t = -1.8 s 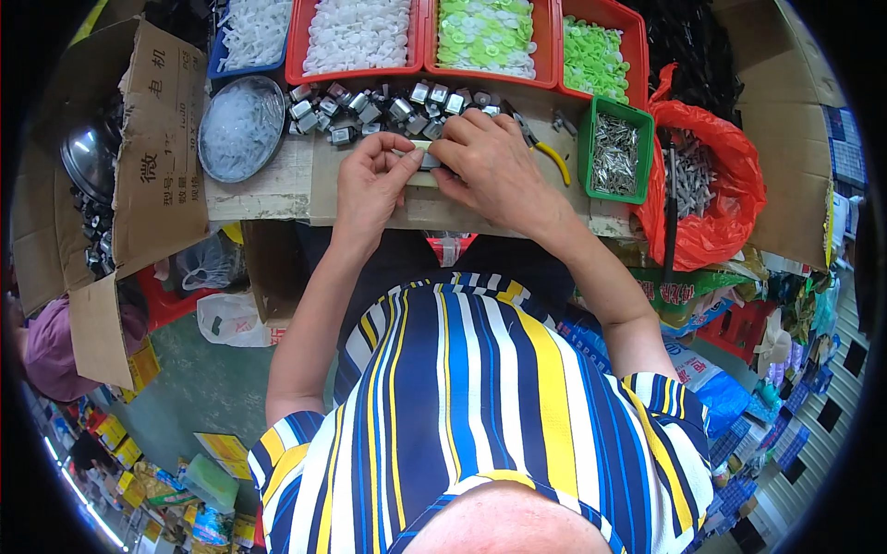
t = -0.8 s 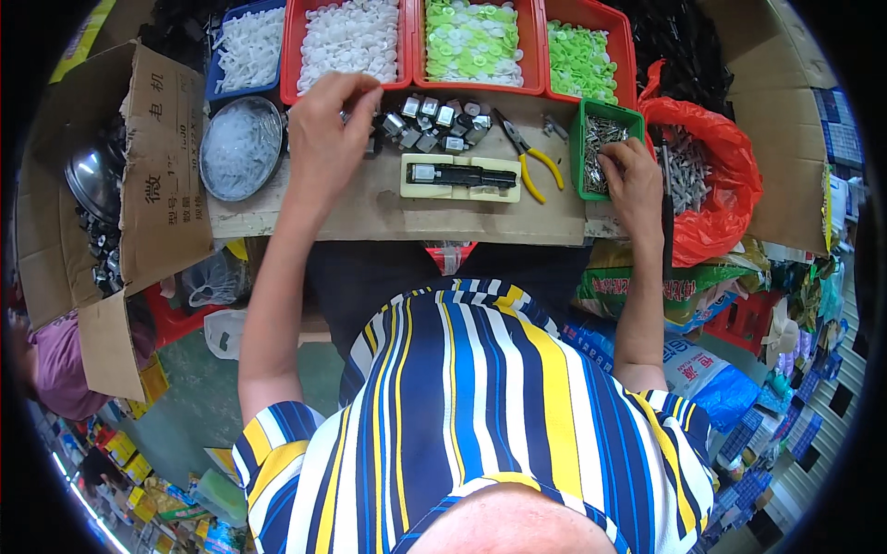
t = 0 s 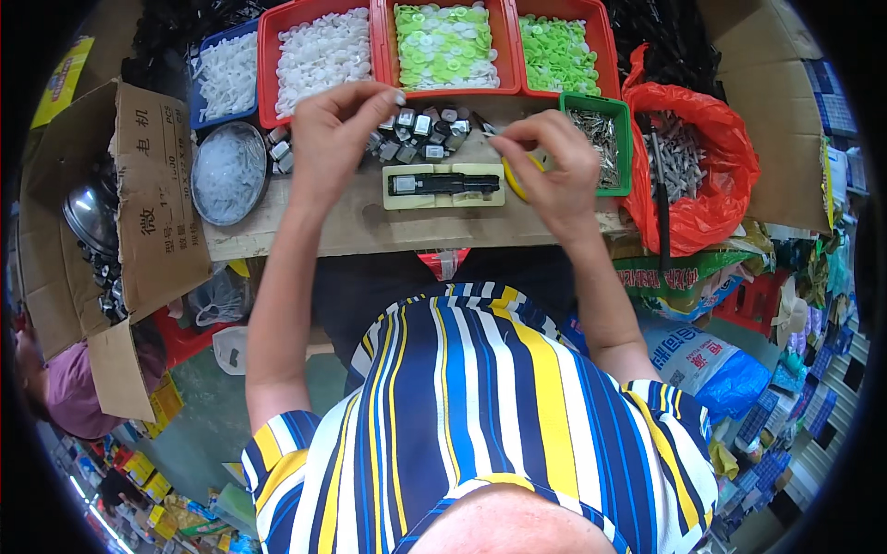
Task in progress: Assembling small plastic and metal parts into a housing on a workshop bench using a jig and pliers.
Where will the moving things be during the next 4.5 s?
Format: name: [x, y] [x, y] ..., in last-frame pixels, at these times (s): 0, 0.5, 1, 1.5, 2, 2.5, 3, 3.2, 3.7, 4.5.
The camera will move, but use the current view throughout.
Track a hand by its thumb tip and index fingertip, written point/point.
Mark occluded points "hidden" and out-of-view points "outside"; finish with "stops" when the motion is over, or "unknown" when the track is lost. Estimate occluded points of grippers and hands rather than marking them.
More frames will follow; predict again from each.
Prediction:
small white plastic gear: [399, 98] [440, 133] [450, 143] [446, 170] [434, 185] [428, 186] stops
thin metal pin: [488, 136] [447, 142] [454, 150] [451, 178] hidden hidden hidden hidden hidden hidden
left hand: [390, 94]/[392, 93] [433, 133]/[436, 127] [443, 146]/[442, 132] [455, 190]/[447, 160] [430, 204]/[420, 178] [425, 201]/[418, 183] [427, 204]/[424, 193] [426, 203]/[425, 191] [429, 126]/[431, 107] [456, 55]/[452, 53]
right hand: [498, 142]/[512, 140] [455, 155]/[469, 155] [458, 155]/[470, 145] [460, 170]/[461, 160] [449, 184]/[449, 173] [442, 186]/[442, 176] [440, 184]/[441, 176] [449, 180]/[450, 171] [593, 154]/[597, 144] [581, 139]/[581, 128]

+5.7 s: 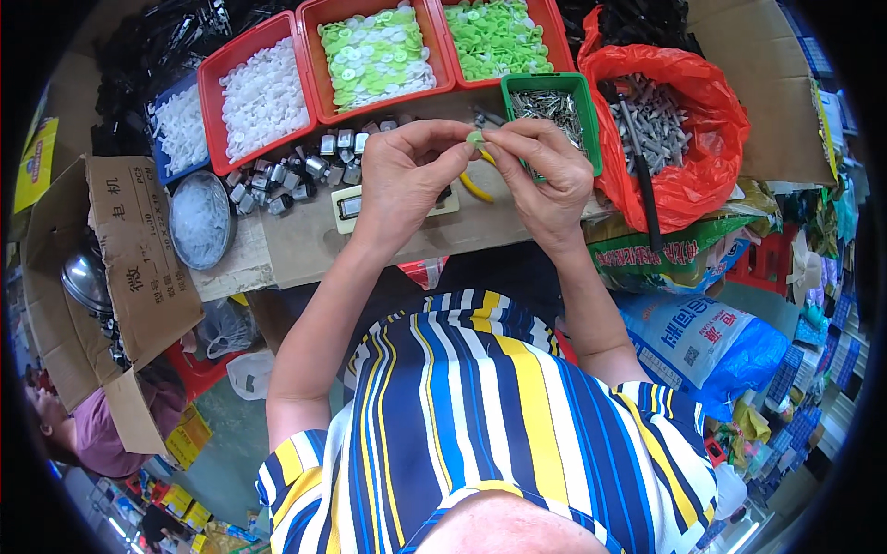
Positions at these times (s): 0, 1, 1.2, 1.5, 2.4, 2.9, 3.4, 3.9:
light green plastic gear: [474, 137] [433, 176] [427, 178] [420, 182] [394, 194] [402, 180] [431, 176] [417, 183]
thin metal pin: hidden hidden hidden hidden hidden [470, 135] [436, 174] [419, 188]
left hand: [471, 145]/[473, 132] [431, 188]/[431, 167] [426, 191]/[426, 169] [411, 200]/[414, 182] [390, 203]/[390, 187] [401, 190]/[401, 171] [425, 184]/[432, 164] [411, 192]/[412, 169]
right hand: [490, 151]/[490, 132] [446, 178]/[451, 168] [441, 182]/[443, 173] [438, 182]/[438, 171] [478, 125]/[478, 120] [477, 133]/[473, 128] [448, 183]/[437, 167] [433, 198]/[427, 181]

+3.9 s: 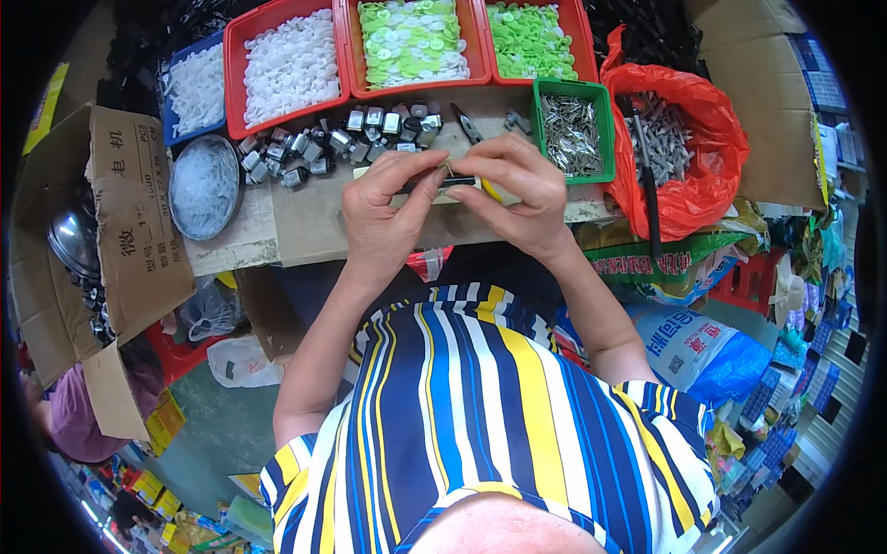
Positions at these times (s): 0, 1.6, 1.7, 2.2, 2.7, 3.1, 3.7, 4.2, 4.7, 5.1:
light green plastic gear: [448, 168] [410, 182] [410, 182] [410, 181] hidden hidden hidden hidden hidden hidden
small pale plastic gear: hidden hidden hidden hidden hidden hidden hidden hidden [547, 58] [506, 94]
left hand: [440, 176]/[444, 153] [399, 221]/[402, 191] [400, 223]/[401, 191] [401, 219]/[406, 189] [428, 187]/[429, 170] [512, 65]/[509, 60] [505, 58]/[504, 59] [521, 75]/[518, 62] [543, 62]/[535, 58] [484, 88]/[500, 91]
right hand: [461, 184]/[460, 166] [422, 193]/[423, 183] [422, 194]/[422, 185] [423, 193]/[422, 184] [568, 141]/[574, 132] [570, 138]/[570, 133] [569, 141]/[573, 136] [575, 141]/[580, 135] [585, 129]/[590, 121] [528, 117]/[536, 109]

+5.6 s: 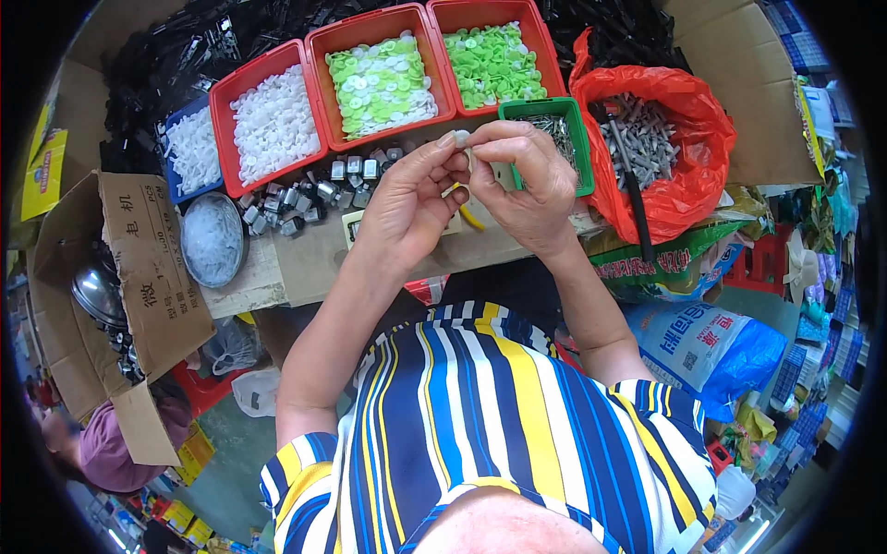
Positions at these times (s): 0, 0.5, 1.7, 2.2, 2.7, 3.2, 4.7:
small pale plastic gear: [462, 138] [475, 146] [402, 220] [402, 217] hidden hidden hidden
left hand: [435, 142]/[450, 138] [452, 144]/[464, 142] [397, 249]/[390, 229] [404, 249]/[407, 227] [402, 247]/[404, 225] [378, 238]/[374, 211] [197, 211]/[199, 216]
right hand: [476, 157]/[481, 151] [480, 160]/[487, 153] [422, 221]/[417, 210] [420, 221]/[415, 211] [466, 206]/[456, 189] [644, 109]/[657, 104] [618, 102]/[617, 91]

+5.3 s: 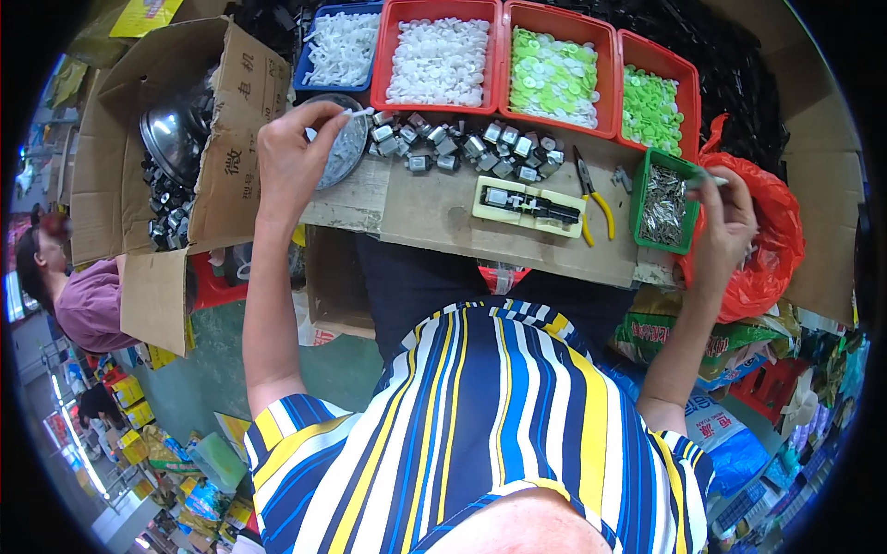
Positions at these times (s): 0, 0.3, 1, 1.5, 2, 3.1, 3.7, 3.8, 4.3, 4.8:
grey plastic shaft piece: [710, 181] [574, 163] [558, 191] [563, 194] [558, 205] [559, 211] [556, 213] [557, 213] [557, 213] hidden
translucent plastic gear shaft: [359, 114] [476, 146] [526, 183] [540, 189] [526, 198] hidden hidden hidden hidden hidden
left hand: [345, 119]/[340, 111] [455, 153]/[454, 142] [513, 179]/[515, 171] [533, 196]/[540, 172] [519, 204]/[519, 181] [534, 213]/[542, 201] [521, 216]/[533, 203] [521, 215]/[533, 202] [528, 216]/[533, 203] [570, 160]/[584, 156]
right hand: [706, 180]/[707, 166] [591, 171]/[584, 156] [581, 194]/[573, 182] [585, 199]/[579, 186] [585, 209]/[581, 200] [573, 219]/[584, 214] [560, 228]/[575, 205] [576, 227]/[590, 198] [742, 139]/[750, 134] [573, 215]/[582, 190]

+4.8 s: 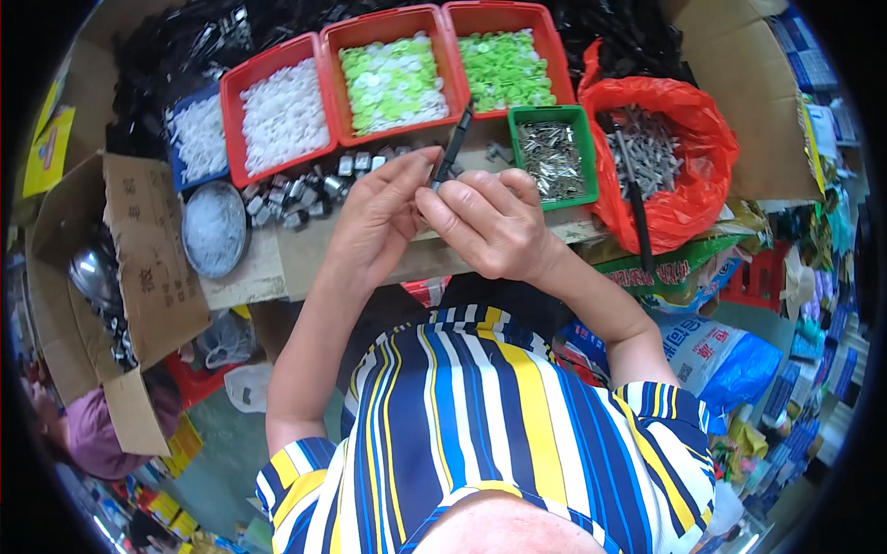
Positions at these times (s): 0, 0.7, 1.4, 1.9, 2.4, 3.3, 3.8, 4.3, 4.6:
black plastic housing cover: [453, 147] [410, 207] [401, 218] [413, 215] stops
small black-handled mallet: [633, 184] [633, 184] [633, 184] [634, 173] [616, 164] [465, 224] [440, 213] [439, 194] [456, 213]
left hand: [415, 166]/[435, 152] [349, 190]/[349, 172] [361, 214]/[356, 196] [399, 246]/[407, 215] [402, 243]/[409, 212] [404, 242]/[413, 211] [419, 263]/[421, 229] [404, 254]/[404, 230] [397, 251]/[395, 224]
right hand: [438, 218]/[430, 193] [433, 225]/[432, 197] [427, 232]/[424, 203] [623, 154]/[635, 149] [612, 169]/[613, 161] [475, 240]/[473, 207] [430, 234]/[414, 200] [435, 219]/[428, 185] [445, 234]/[449, 209]

